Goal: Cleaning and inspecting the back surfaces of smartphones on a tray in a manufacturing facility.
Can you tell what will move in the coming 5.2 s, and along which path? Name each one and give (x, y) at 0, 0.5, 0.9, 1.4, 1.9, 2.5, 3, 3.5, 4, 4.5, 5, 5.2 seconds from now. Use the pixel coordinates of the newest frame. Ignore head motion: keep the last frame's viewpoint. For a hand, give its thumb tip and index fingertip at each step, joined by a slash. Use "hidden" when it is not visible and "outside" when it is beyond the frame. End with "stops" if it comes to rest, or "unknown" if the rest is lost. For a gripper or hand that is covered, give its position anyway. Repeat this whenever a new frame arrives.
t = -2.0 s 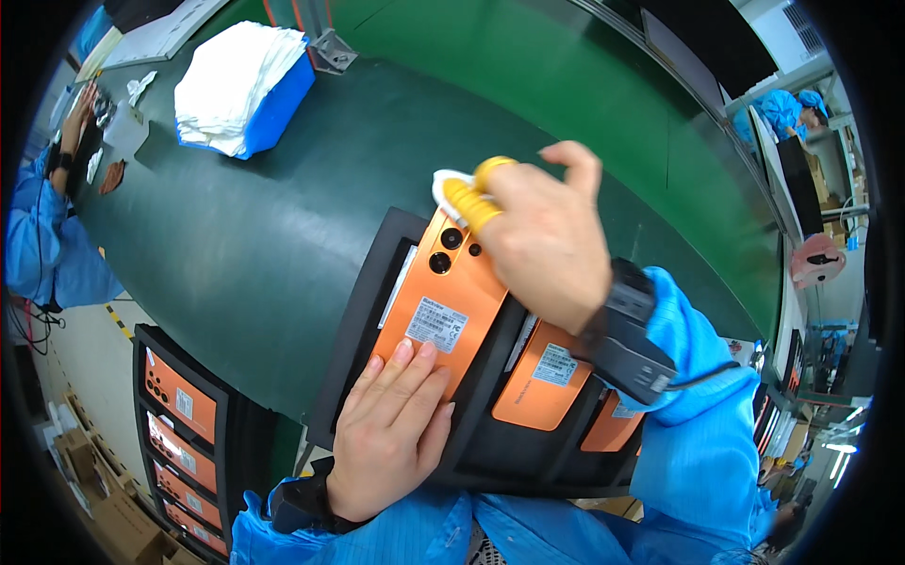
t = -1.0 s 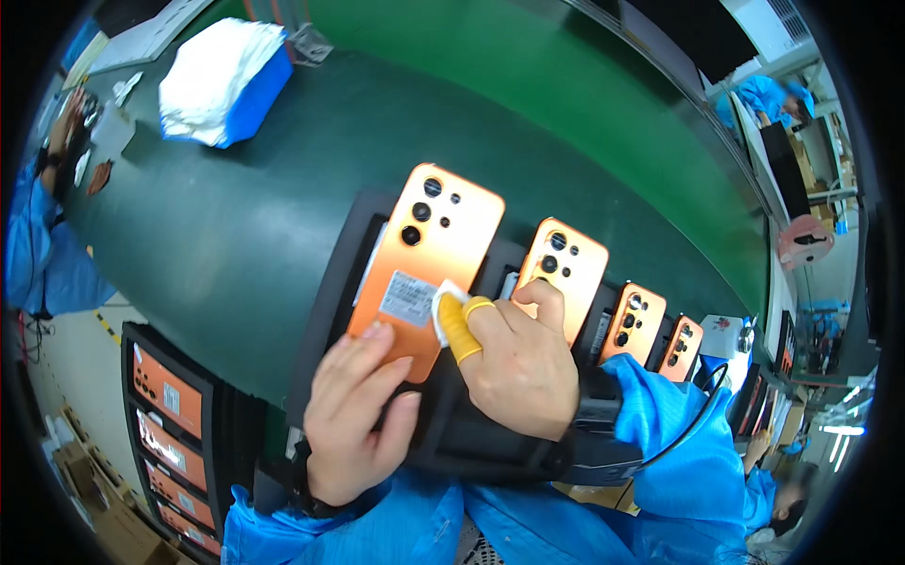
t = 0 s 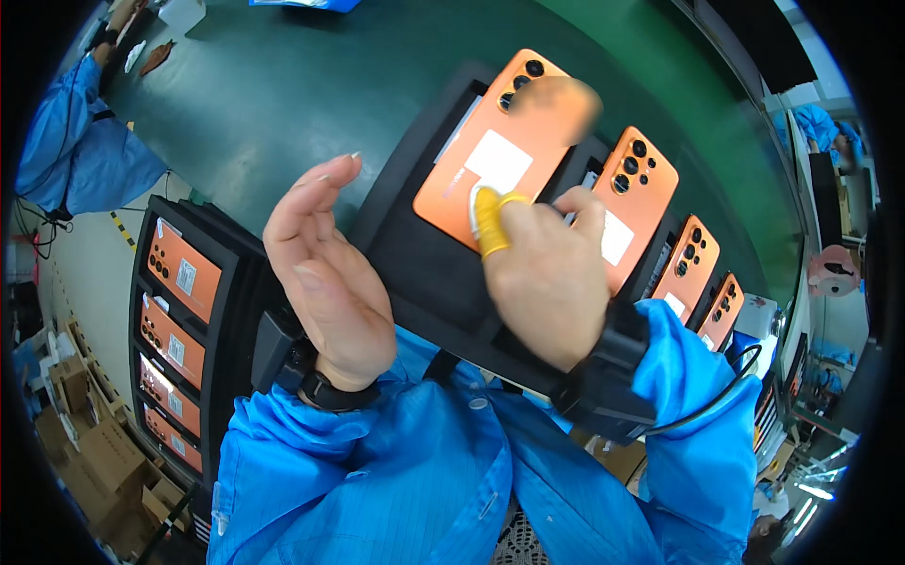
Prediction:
white cleaning wipe: (479, 202) (569, 232) (606, 264) (640, 311) (664, 352) (657, 392) (718, 382) (710, 384) stops
black foam tray: (580, 254) (580, 254) (580, 254) (580, 254) (580, 254) (580, 254) (617, 302) (620, 324) (645, 333) (616, 316) stops
orange smartphone: (506, 148) (506, 148) (506, 148) (506, 148) (506, 148) (506, 148) (517, 144) (488, 183) (476, 188) (483, 189) (495, 192) (511, 192)
orange smartphone: (626, 205) (626, 205) (626, 205) (626, 205) (626, 205) (626, 205) (614, 221) (605, 254) (627, 267) (598, 255) (594, 258) (599, 253)
orange smartphone: (684, 274) (684, 274) (684, 274) (684, 274) (684, 274) (684, 274) (644, 279) (647, 307) (686, 329) (648, 311) (641, 310) (639, 303)
orange smartphone: (720, 314) (720, 314) (720, 314) (720, 314) (720, 314) (720, 314) (698, 335) (697, 343) (737, 364) (695, 342) stops
left hand: (290, 267)/(319, 173) (369, 216)/(358, 169) (361, 212)/(357, 168) (346, 201)/(343, 162) (333, 191)/(334, 152) (331, 177)/(329, 137) (338, 134)/(330, 123) (396, 217)/(388, 205) (403, 237)/(376, 232) (409, 233)/(386, 223) (382, 231)/(376, 211) (366, 210)/(369, 200)
right hand: (492, 257)/(494, 249) (579, 280)/(577, 272) (601, 303)/(599, 287) (645, 345)/(642, 328) (644, 382)/(648, 371) (646, 412)/(650, 394) (681, 400)/(700, 386) (682, 402)/(695, 389) unknown

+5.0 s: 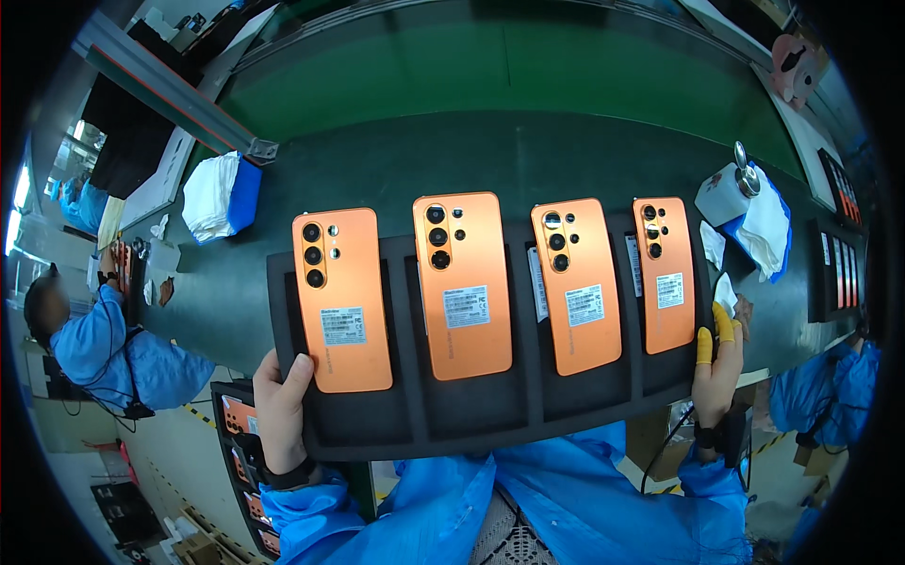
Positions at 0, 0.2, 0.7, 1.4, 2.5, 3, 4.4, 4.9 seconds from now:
black foam tray: (523, 325) (525, 319) (501, 271) (474, 231) (533, 42) stops
orange smartphone: (342, 299) (347, 294) (321, 304) (326, 252) (429, 33) (451, 42) stops
orange smartphone: (464, 287) (461, 281) (431, 275) (424, 239) (491, 33) (520, 39) stops
orange smartphone: (578, 287) (572, 283) (551, 262) (527, 222) (551, 34) (595, 43) stops
orange smartphone: (665, 275) (662, 274) (649, 258) (618, 208) (609, 42) (648, 56) stops
black foam tray: (243, 459) (243, 459) hidden hidden hidden hidden (296, 489) (304, 484)
orange smartphone: (239, 417) (239, 417) hidden hidden hidden hidden (306, 423) (314, 414)
orange smartphone: hidden hidden hidden hidden hidden hidden (286, 527) (302, 518)
left hand: (307, 352)/(313, 341) (306, 343)/(314, 335) (251, 296)/(272, 287) (409, 343)/(389, 315) (456, 74)/(440, 53) (230, 176)/(210, 120) (363, 491)/(342, 487) (291, 548)/(310, 563)
right hand: (708, 335)/(718, 311) (699, 331)/(712, 316) (683, 292)/(697, 273) (637, 251)/(651, 220) (564, 263)/(557, 249) (603, 277)/(598, 257) (349, 415)/(353, 374) (344, 422)/(349, 394)

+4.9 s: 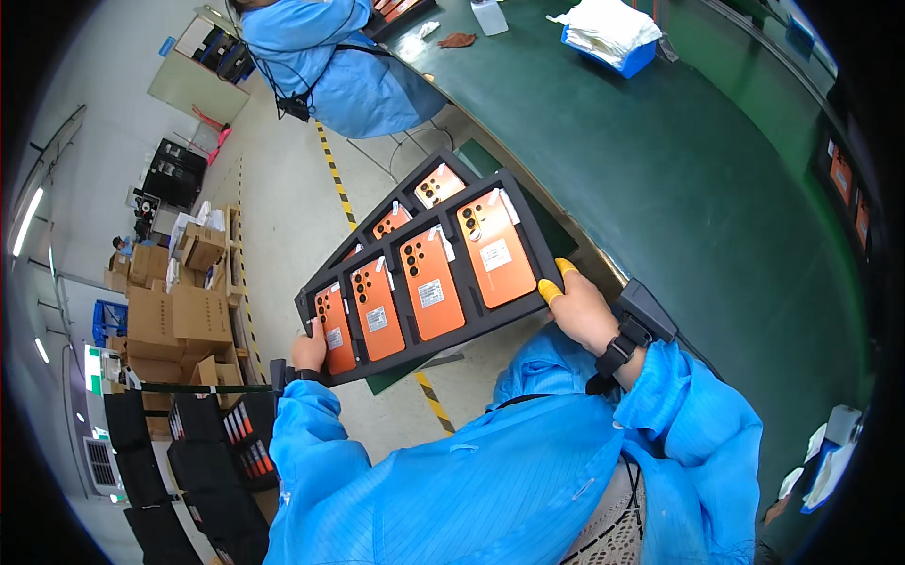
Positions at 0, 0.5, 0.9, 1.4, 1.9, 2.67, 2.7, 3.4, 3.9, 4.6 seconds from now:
black foam tray: (410, 287) (430, 209) (693, 241) (735, 297) stops
orange smartphone: (495, 249) (485, 188) (770, 324) (790, 385) (792, 382) (810, 371) (812, 374) (825, 392) (822, 405) (816, 407)
orange smartphone: (431, 284) (404, 225) (702, 260) (760, 318) (765, 326) (793, 314) (794, 314) (814, 320) (806, 352) (820, 347)
orange smartphone: (376, 309) (348, 250) (656, 205) (775, 259) stops
orange smartphone: (334, 329) (312, 271) (602, 151) (702, 188) stops
left hand: (318, 318)/(311, 342) (276, 249)/(283, 264) (514, 99)/(486, 115) (681, 155)/(670, 134) (763, 307)/(739, 295) (779, 283)/(784, 279) (779, 284)/(784, 281) (790, 270)/(791, 288) (799, 316)/(795, 300) (795, 341)/(808, 291)
right hand: (541, 283)/(556, 267) (601, 306)/(638, 246) (766, 430)/(783, 408) (777, 464)/(805, 453) (774, 413)/(794, 414) (776, 381)/(805, 383) (777, 382)/(806, 385) (821, 420)/(821, 394) (805, 439)/(822, 397) (800, 417)/(809, 386)

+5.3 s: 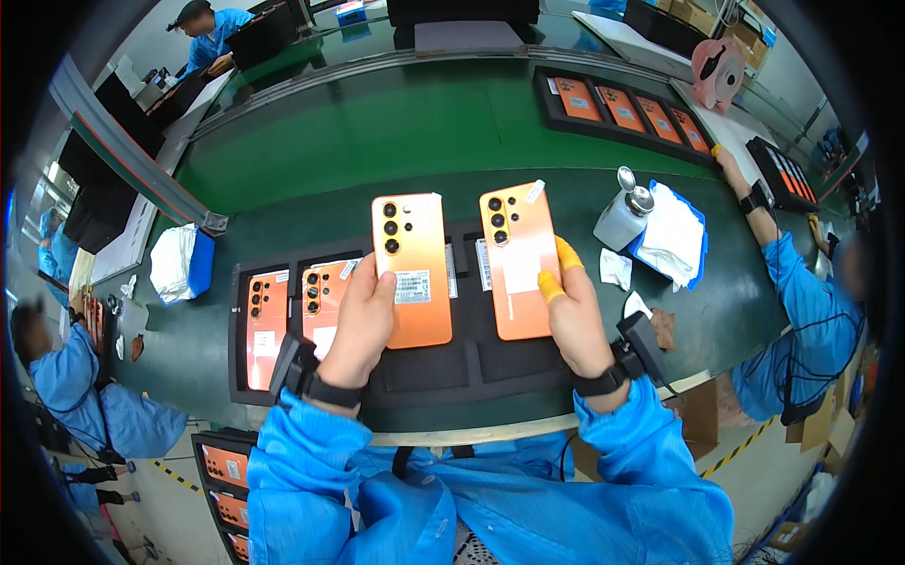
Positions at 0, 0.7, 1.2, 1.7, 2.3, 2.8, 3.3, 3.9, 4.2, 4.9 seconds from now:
black foam tray: (403, 319) (384, 323) (407, 342) stops
orange smartphone: (520, 261) (522, 287) stops
orange smartphone: (412, 270) (435, 293) stops
orange smartphone: (327, 304) (327, 304) (327, 304) (330, 362) (308, 349) (323, 350) (324, 332) (382, 329) (393, 332) (411, 314)
orange smartphone: (266, 331) (266, 331) (282, 356) (281, 360) (244, 366) (257, 365) (271, 354) (278, 366) (316, 341) (294, 324)
left hand: (390, 272)/(397, 254) (248, 338)/(234, 320) (269, 363)/(257, 359) (258, 344)/(253, 362) (226, 355)/(242, 340) (240, 367)/(258, 348) (248, 360)/(266, 342) (261, 350)/(275, 334) (322, 334)/(320, 321) (285, 340)/(289, 329)
right hand: (539, 273)/(541, 238) (561, 318)/(562, 272) (547, 345)/(536, 301) (364, 401)/(373, 350) (319, 417)/(338, 339) (362, 343)/(359, 321) (372, 303)/(350, 308) (410, 314)/(387, 316) (418, 317)/(391, 317) (444, 333)/(457, 289)

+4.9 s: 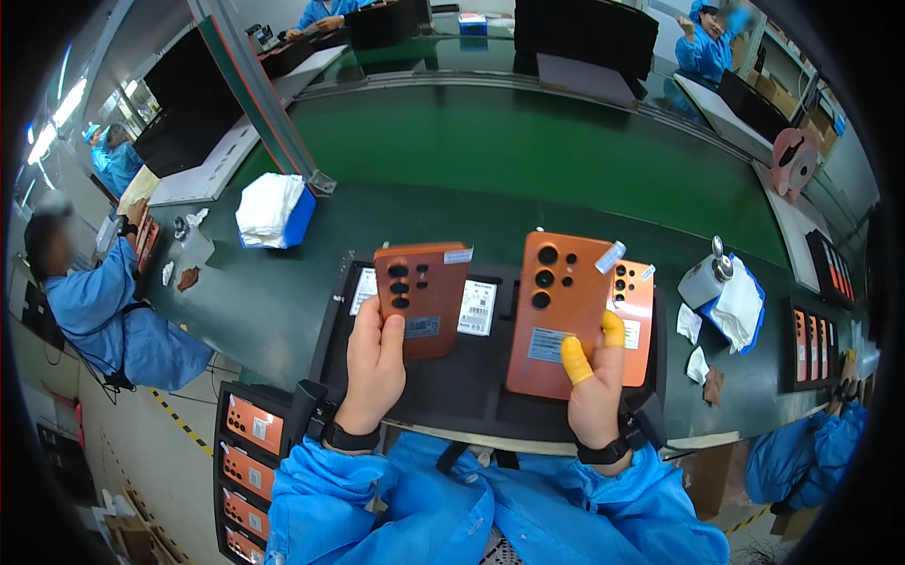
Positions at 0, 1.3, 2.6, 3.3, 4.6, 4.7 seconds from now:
orange smartphone: (560, 316) (459, 292) stops
orange smartphone: (421, 299) (383, 282) stops
clear protective films: hidden hidden hidden (577, 361) (467, 309) (485, 279)
left hand: (399, 314)/(402, 304) (528, 369)/(539, 326) (573, 353)/(594, 292) (490, 385)/(488, 315) (518, 376)/(485, 314) (499, 373)/(461, 310)
right hand: (565, 342)/(583, 307) (644, 277)/(642, 277) (569, 353)/(567, 345) (590, 345)/(586, 335) (487, 249)/(475, 212) (493, 228)/(487, 202)

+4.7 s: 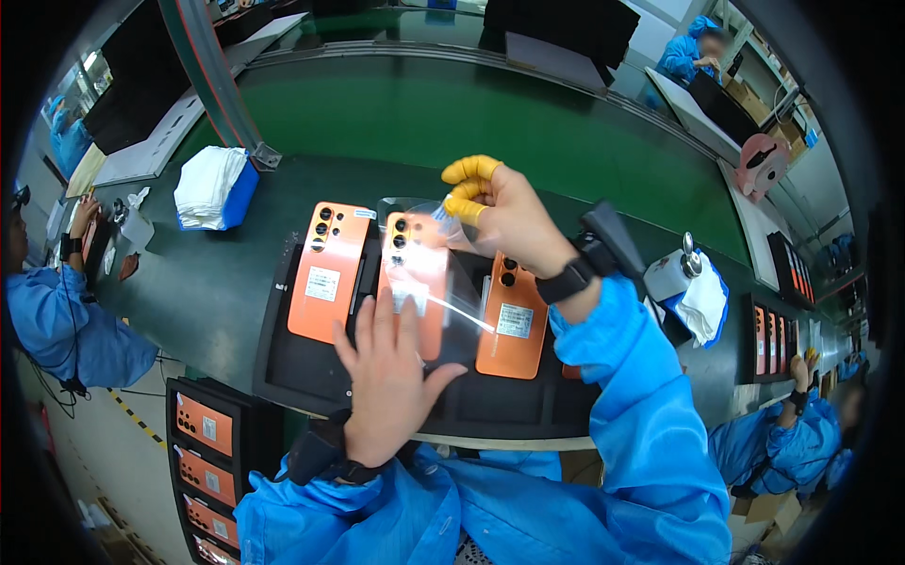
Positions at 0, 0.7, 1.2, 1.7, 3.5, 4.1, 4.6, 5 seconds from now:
white cleaning wipe: (664, 355) (664, 355) (664, 355) (664, 355) (664, 355) (695, 280) (639, 272) (580, 297)
clear protective films: (438, 268) (369, 331) (336, 259) (326, 274) hidden hidden hidden hidden
left hand: (455, 369)/(411, 302) (399, 358)/(348, 296) (348, 354)/(296, 305) (331, 348)/(277, 296) (312, 302)/(288, 263) (536, 415)/(549, 388) (564, 425)/(571, 381) (563, 421)/(573, 387)
right hand: (448, 212)/(442, 183) (392, 355)/(376, 335) (368, 206)/(371, 177) (360, 241)/(355, 221) (684, 377)/(693, 361) (695, 300)/(697, 287) (650, 299)/(647, 280) (588, 326)/(582, 306)

